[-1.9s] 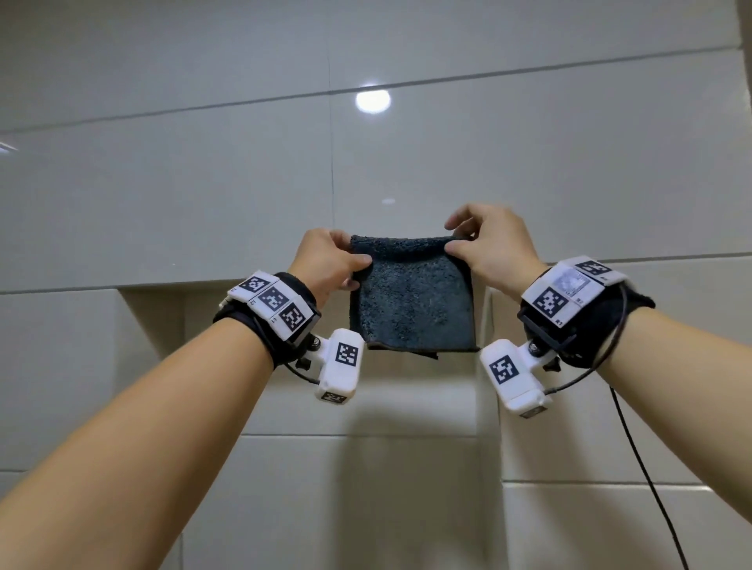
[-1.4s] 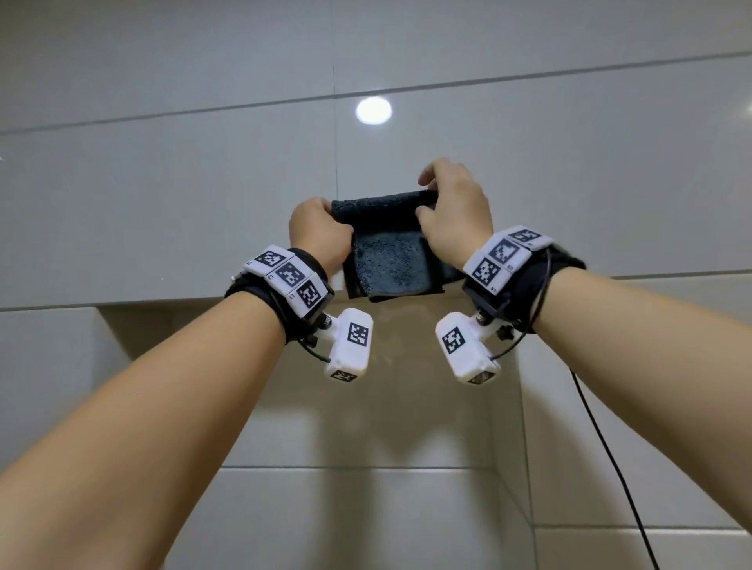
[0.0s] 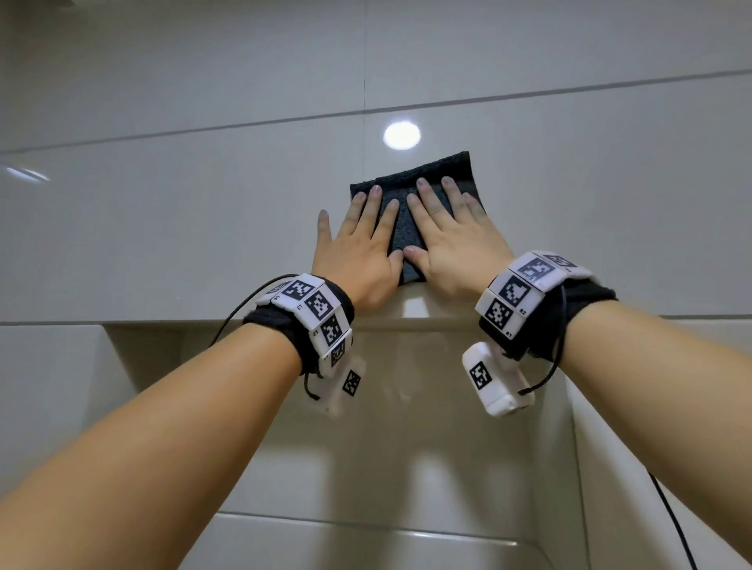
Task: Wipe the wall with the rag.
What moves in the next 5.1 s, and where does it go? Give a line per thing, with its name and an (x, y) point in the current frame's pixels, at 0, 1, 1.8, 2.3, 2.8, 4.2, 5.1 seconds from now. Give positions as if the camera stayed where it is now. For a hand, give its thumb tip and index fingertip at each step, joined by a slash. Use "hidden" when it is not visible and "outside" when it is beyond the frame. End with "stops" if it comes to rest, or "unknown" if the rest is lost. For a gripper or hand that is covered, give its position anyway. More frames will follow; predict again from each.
dark rag: (411, 216) (519, 143) outside outside outside (437, 247) (452, 172)
left hand: (398, 245)/(390, 199) (503, 161)/(498, 118) outside outside outside (416, 276)/(408, 230) (439, 198)/(426, 158)
right hand: (406, 243)/(414, 190) (513, 163)/(520, 115) outside outside outside (424, 278)/(437, 224) (443, 196)/(451, 149)

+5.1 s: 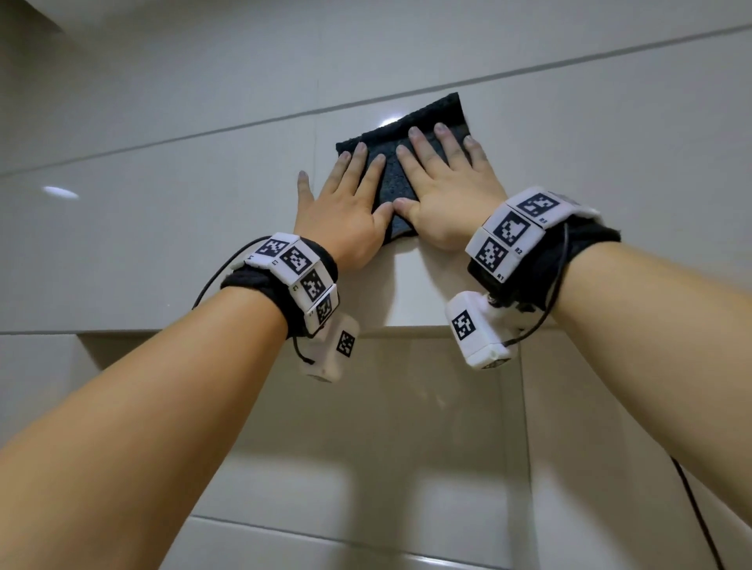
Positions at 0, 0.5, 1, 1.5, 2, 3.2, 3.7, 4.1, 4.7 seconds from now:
dark rag: (403, 168) (305, 228) (142, 282) (98, 265) (172, 190) (217, 284) (215, 314) (189, 381) outside
left hand: (388, 197)/(377, 155) (293, 258)/(282, 215) (134, 314)/(124, 275) (91, 296)/(81, 261) (164, 215)/(158, 180) (200, 317)/(199, 271) (184, 329)/(174, 306) (153, 346)/(132, 344) outside/(23, 554)
right hand: (393, 194)/(403, 143) (291, 255)/(299, 201) (126, 309)/(132, 260) (89, 289)/(92, 245) (167, 209)/(172, 167) (216, 312)/(224, 268) (206, 328)/(210, 309) (207, 360)/(204, 353) outside

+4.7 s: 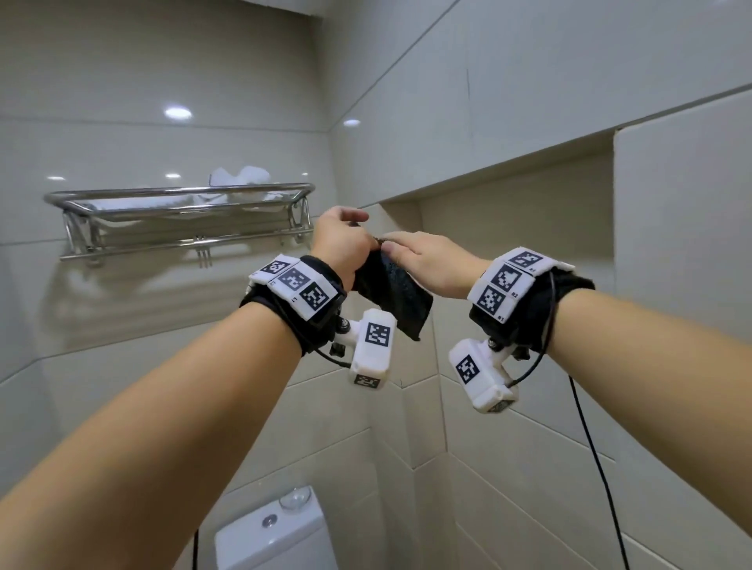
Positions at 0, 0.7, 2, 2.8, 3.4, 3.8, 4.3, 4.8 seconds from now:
dark rag: (391, 286) (554, 355) hidden outside outside outside outside outside
left hand: (374, 244)/(370, 216) (567, 280)/(551, 220) unknown
right hand: (386, 244)/(378, 246) (560, 280)/(516, 263) unknown

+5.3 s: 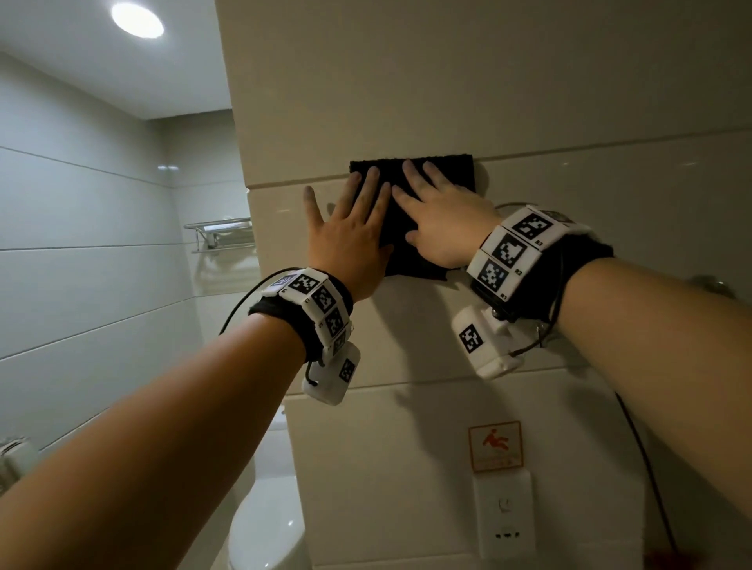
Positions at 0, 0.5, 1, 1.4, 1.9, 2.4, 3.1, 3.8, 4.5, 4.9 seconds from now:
dark rag: (412, 217) (387, 243) (331, 294) (318, 348) (350, 346) (369, 342) (326, 349) (399, 342) (323, 351) (362, 397)
left hand: (395, 239)/(387, 182) (364, 265)/(354, 212) (310, 325)/(297, 269) (290, 393)/(279, 333) (331, 392)/(316, 331) (343, 388)/(330, 329) (301, 393)/(288, 335) (381, 381)/(367, 325) (300, 392)/(287, 336) (333, 447)/(327, 391)
right hand: (408, 231)/(394, 181) (373, 265)/(365, 209) (321, 326)/(311, 269) (309, 386)/(297, 329) (349, 385)/(333, 328) (363, 382)/(347, 326) (320, 387)/(304, 330) (398, 380)/(383, 323) (319, 388)/(302, 334) (367, 432)/(346, 383)

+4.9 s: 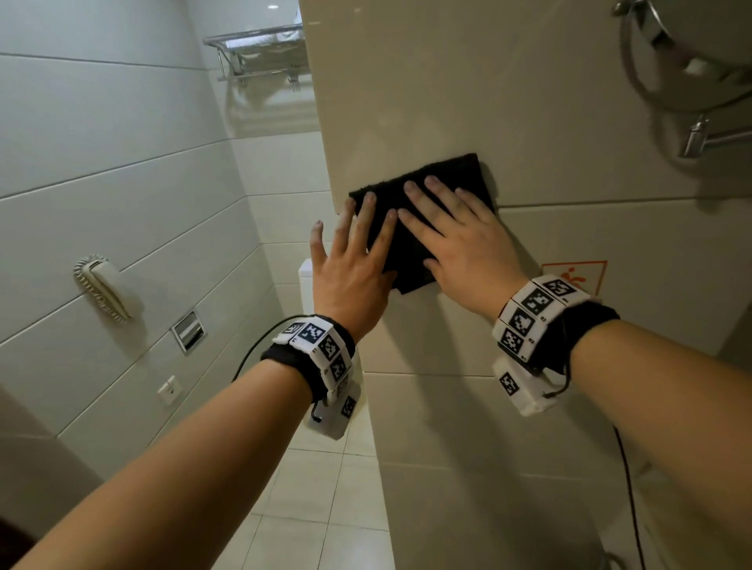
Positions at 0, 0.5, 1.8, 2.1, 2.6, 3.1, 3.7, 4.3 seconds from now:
dark rag: (424, 223) (463, 245) outside (724, 246) (553, 250) (612, 248) outside (719, 248)
left hand: (388, 274)/(385, 214) (433, 276)/(431, 230) (700, 287)/(711, 223) (663, 285)/(681, 222) (514, 285)/(513, 232) (584, 280)/(576, 232) (711, 290)/(726, 224) (660, 286)/(675, 229)
right hand: (427, 260)/(408, 205) (480, 254)/(458, 229) outside outside/(718, 222) (577, 263)/(544, 229) (644, 256)/(606, 228) outside (744, 256)/(706, 223)

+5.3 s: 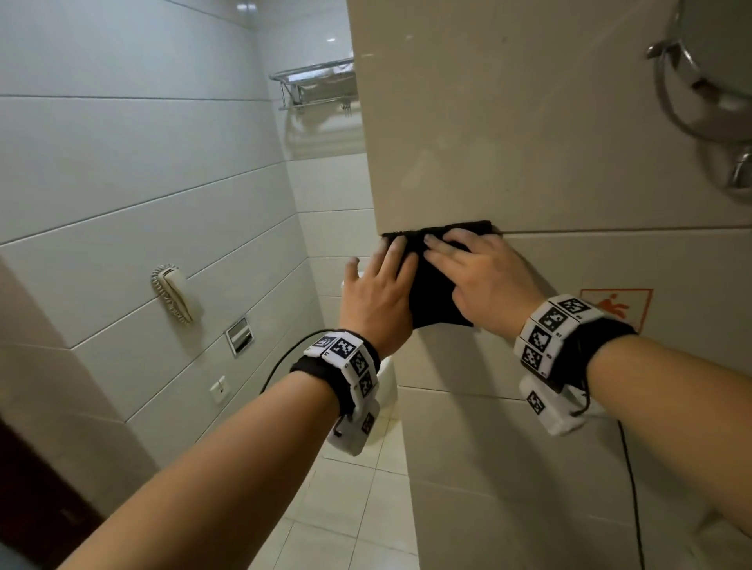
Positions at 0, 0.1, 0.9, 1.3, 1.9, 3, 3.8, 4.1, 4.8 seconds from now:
dark rag: (437, 275) (438, 274) (472, 92) (467, 57) (485, 161) (417, 7) (411, 166) (444, 189) (493, 214)
left hand: (404, 304)/(410, 261) (407, 305)/(412, 258) (445, 130)/(436, 61) (451, 83)/(435, 20) (462, 195)/(456, 133) (389, 38)/outside (400, 197)/(379, 144) (433, 222)/(417, 168) (455, 235)/(461, 199)
right hand: (461, 285)/(431, 255) (465, 283)/(436, 250) (467, 114)/(468, 38) (461, 81)/outside (477, 187)/(486, 115) (397, 24)/outside (404, 185)/(397, 124) (445, 216)/(437, 156) (518, 228)/(496, 194)

